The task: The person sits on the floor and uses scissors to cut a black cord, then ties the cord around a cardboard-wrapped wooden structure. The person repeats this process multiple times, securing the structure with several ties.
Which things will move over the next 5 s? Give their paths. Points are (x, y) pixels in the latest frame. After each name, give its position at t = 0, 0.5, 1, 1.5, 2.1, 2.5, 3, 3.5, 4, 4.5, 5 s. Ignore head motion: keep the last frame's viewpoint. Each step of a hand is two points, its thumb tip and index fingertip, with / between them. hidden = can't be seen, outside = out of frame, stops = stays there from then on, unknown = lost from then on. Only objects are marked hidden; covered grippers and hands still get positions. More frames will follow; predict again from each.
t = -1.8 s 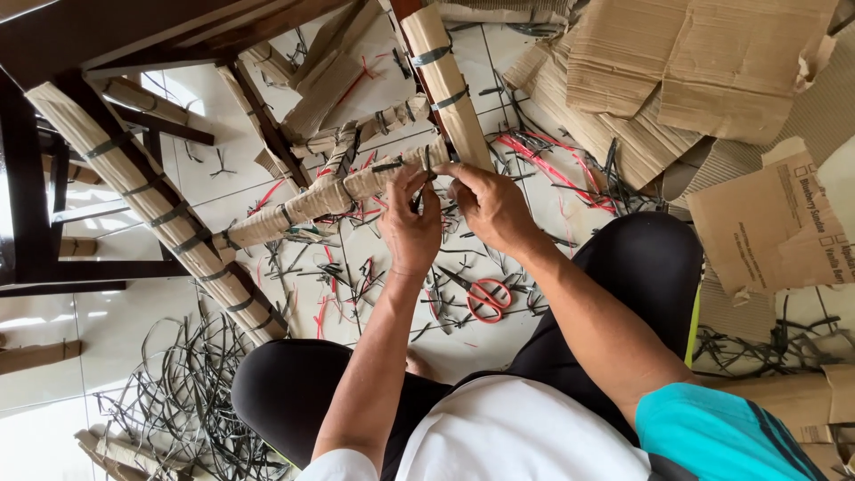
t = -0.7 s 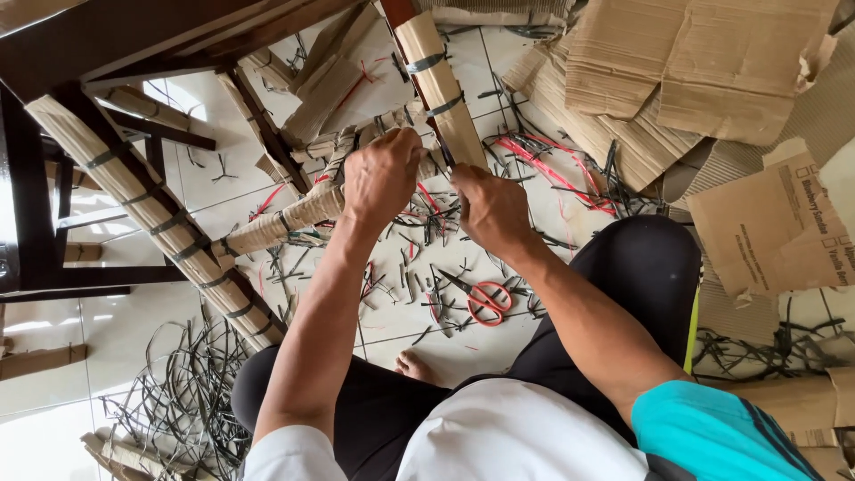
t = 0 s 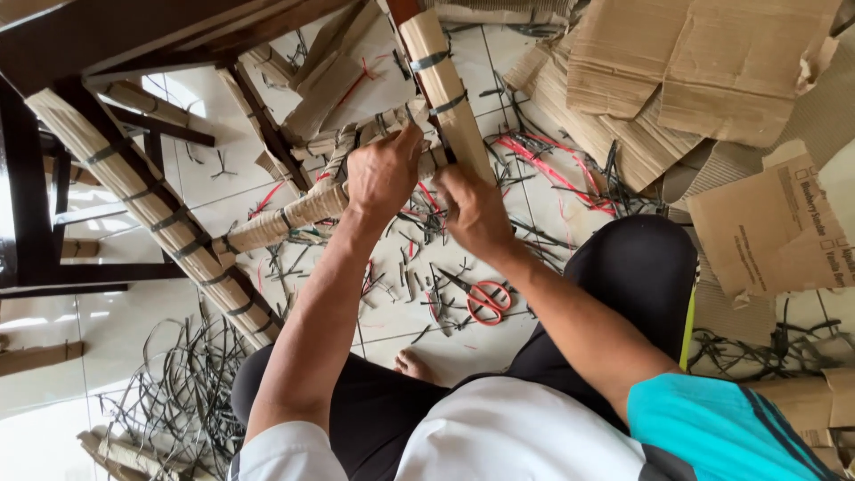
black cord tie: (433, 155) (444, 165) (429, 156) (431, 156) (435, 156) (432, 155) (437, 153) (435, 155) (438, 158) (432, 169) (434, 173)
left hand: (421, 149)/(418, 147) (431, 172)/(445, 162) (427, 167)/(438, 168) (426, 162)/(431, 162) (424, 169)/(429, 158) (424, 162)/(421, 166) (424, 171)/(429, 153) (424, 164)/(427, 164) (427, 164)/(421, 169) (431, 198)/(434, 189) (430, 207)/(431, 209)
right hand: (441, 187)/(438, 194) (451, 179)/(451, 188) (450, 162)/(436, 156) (441, 163)/(442, 159) (438, 155)/(438, 154) (438, 154)/(440, 154) (436, 153)/(438, 151) (444, 143)/(438, 147) (458, 149)/(457, 156) (451, 140)/(448, 153) (452, 165)/(455, 168)

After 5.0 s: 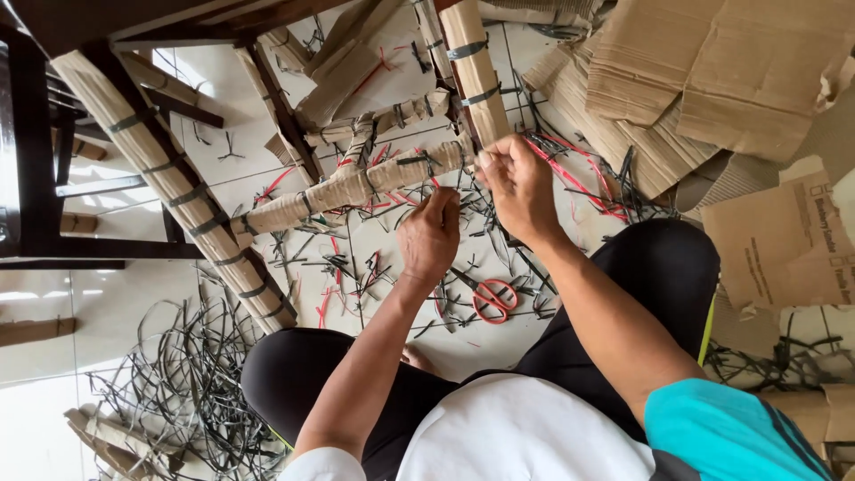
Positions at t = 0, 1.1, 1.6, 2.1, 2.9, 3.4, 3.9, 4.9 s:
red-handled scissors: (484, 293) (478, 291) (463, 305) (475, 280) (511, 246) (541, 221) (508, 242) (472, 230)
black cord tie: (464, 166) (464, 154) (464, 154) (464, 154) (464, 154) (468, 152) (452, 155) (442, 163)
left hand: (454, 200)/(455, 202) (415, 243)/(414, 218) (417, 249)/(410, 240) (477, 259)/(482, 259) (429, 191)/(439, 167) (467, 160)/(471, 152) (448, 157)/(448, 154) (431, 172)/(441, 166)
right hand: (485, 158)/(487, 161) (487, 287)/(489, 280) (473, 312)/(477, 311) (483, 267)/(490, 271) (500, 275)/(491, 224) (523, 244)/(517, 199) (503, 243)/(487, 241) (466, 228)/(459, 229)

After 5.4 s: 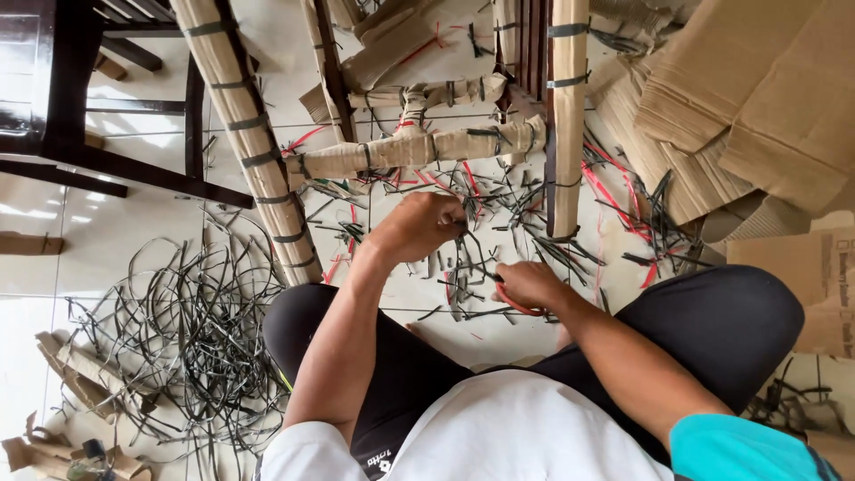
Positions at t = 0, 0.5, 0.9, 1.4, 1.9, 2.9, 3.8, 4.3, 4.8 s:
left hand: (460, 229)/(465, 226) (456, 229)/(458, 225) (400, 172)/(408, 158) (246, 141)/(239, 145) (284, 135)/(261, 146) stops
right hand: (493, 294)/(503, 283) (518, 302)/(527, 283) (483, 292)/(485, 282) (591, 151)/(606, 138) (527, 157)/(569, 132) stops

